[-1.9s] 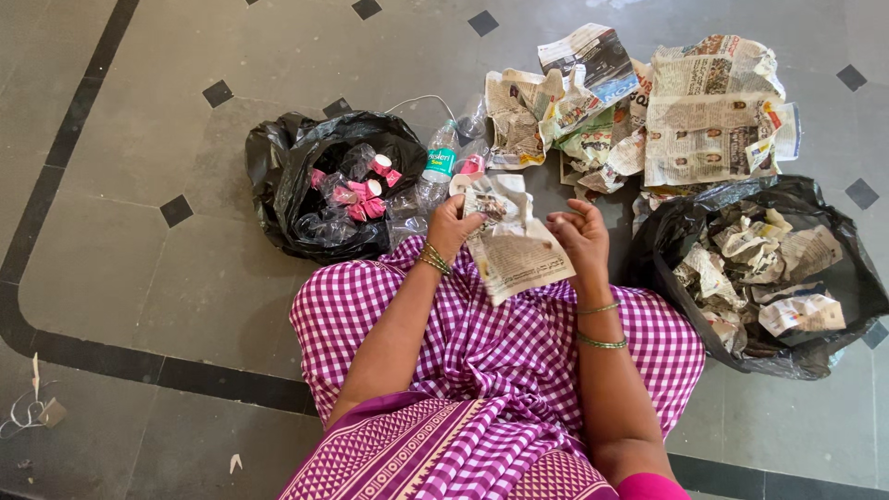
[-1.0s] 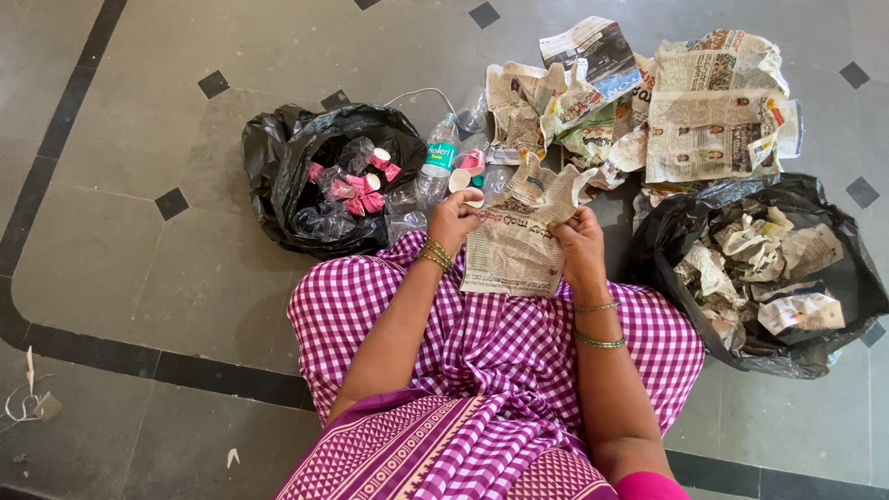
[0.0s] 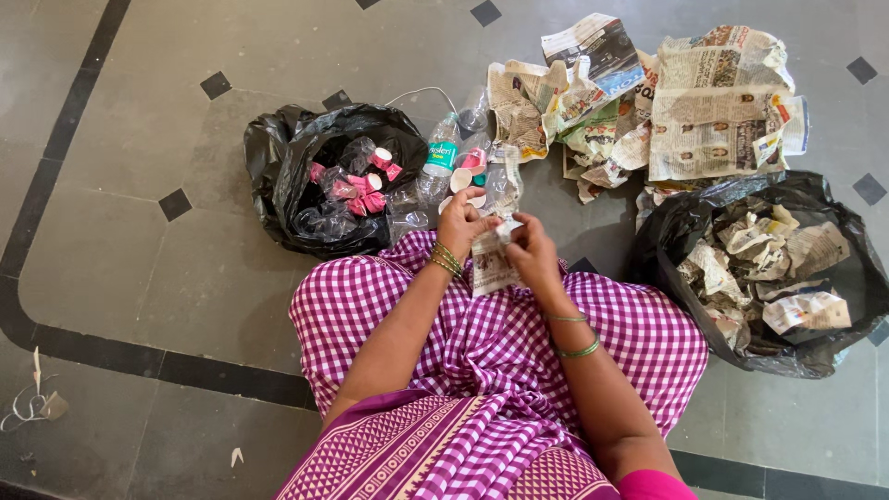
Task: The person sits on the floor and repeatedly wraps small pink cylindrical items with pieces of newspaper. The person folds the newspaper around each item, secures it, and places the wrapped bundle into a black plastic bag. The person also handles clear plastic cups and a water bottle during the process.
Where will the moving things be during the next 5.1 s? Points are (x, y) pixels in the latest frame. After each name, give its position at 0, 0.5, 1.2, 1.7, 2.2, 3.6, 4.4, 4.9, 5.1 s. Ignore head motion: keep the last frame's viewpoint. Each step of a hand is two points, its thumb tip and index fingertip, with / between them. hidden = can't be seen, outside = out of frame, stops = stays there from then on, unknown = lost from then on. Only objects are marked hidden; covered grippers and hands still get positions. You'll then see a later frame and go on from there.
small crumpled newspaper sheet: (497, 239) (515, 199) (508, 209) (510, 211) (491, 222) (518, 247) (502, 227) stops
left hand: (500, 221)/(485, 192) (433, 185)/(433, 187) (463, 193)/(459, 188) (462, 190)/(473, 185) (467, 199)/(491, 193) (522, 242)/(513, 199) (498, 222)/(490, 210) (509, 224)/(501, 205) (501, 218)/(486, 175)
right hand: (509, 244)/(514, 217) (586, 217)/(585, 209) (587, 215)/(594, 202) (530, 238)/(573, 182) (506, 260)/(535, 193) (516, 233)/(516, 211) (488, 254)/(535, 190) (492, 249)/(518, 200) (495, 248)/(509, 208)

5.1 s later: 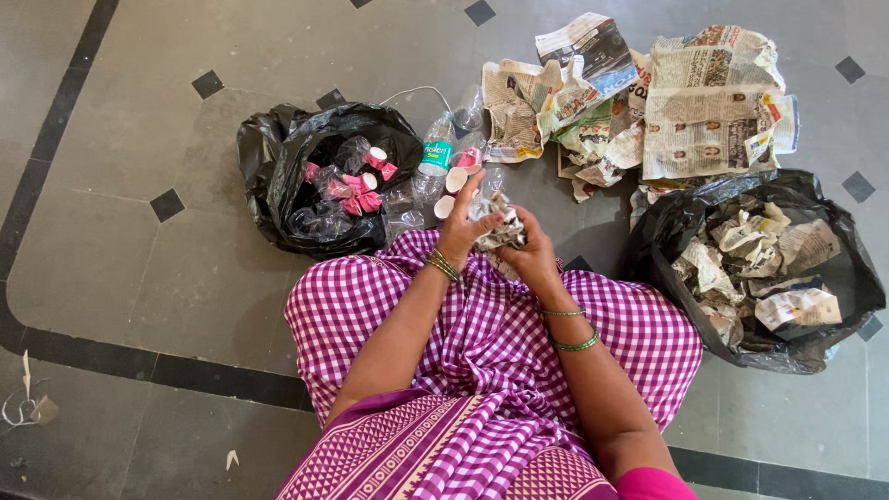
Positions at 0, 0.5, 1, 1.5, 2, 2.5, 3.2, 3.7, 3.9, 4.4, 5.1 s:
left hand: (499, 218)/(483, 175) (514, 246)/(498, 212) (482, 206)/(464, 192) (503, 224)/(499, 208) (512, 235)/(512, 208) (504, 223)/(500, 216) (489, 210)/(491, 211) (490, 209)/(501, 208) (492, 216)/(493, 216) (488, 210)/(491, 211) (497, 217)/(513, 206)
right hand: (493, 248)/(506, 208) (497, 255)/(512, 208) (505, 234)/(546, 203) (481, 254)/(523, 199) (488, 258)/(501, 223) (489, 259)/(518, 206) (484, 251)/(513, 207) (491, 256)/(496, 222) (492, 258)/(502, 216) (489, 253)/(516, 202) (494, 259)/(506, 218)

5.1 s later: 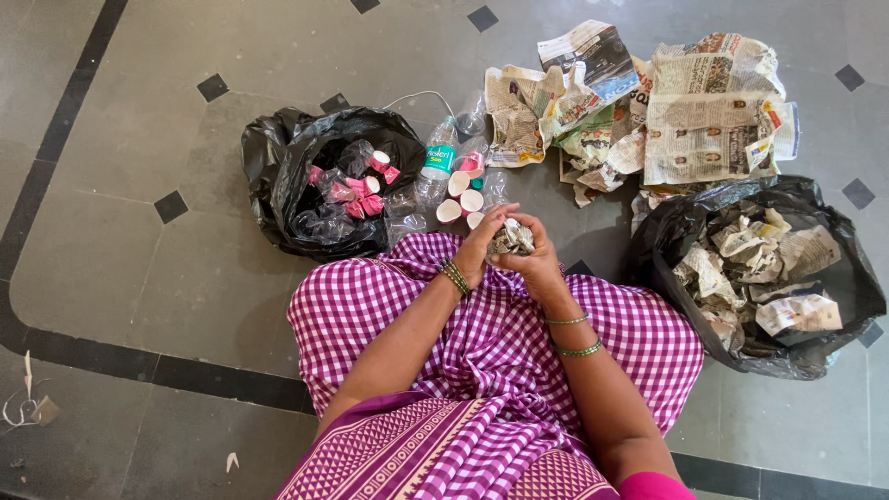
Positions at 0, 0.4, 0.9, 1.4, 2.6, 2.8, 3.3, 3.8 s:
small crumpled newspaper sheet: (513, 239) (504, 251) (504, 242) (501, 234) (511, 240) (514, 240) (607, 220) (763, 253)
left hand: (499, 218)/(515, 207) (509, 231)/(513, 209) (512, 240)/(515, 223) (503, 223)/(505, 209) (500, 219)/(516, 214) (503, 219)/(522, 216) (486, 209)/(501, 212) (484, 208)/(502, 215)
right hand: (495, 260)/(507, 219) (491, 269)/(493, 231) (489, 266)/(519, 202) (486, 258)/(506, 207) (500, 257)/(511, 217) (507, 256)/(513, 220) (592, 230)/(621, 203) (743, 267)/(785, 251)

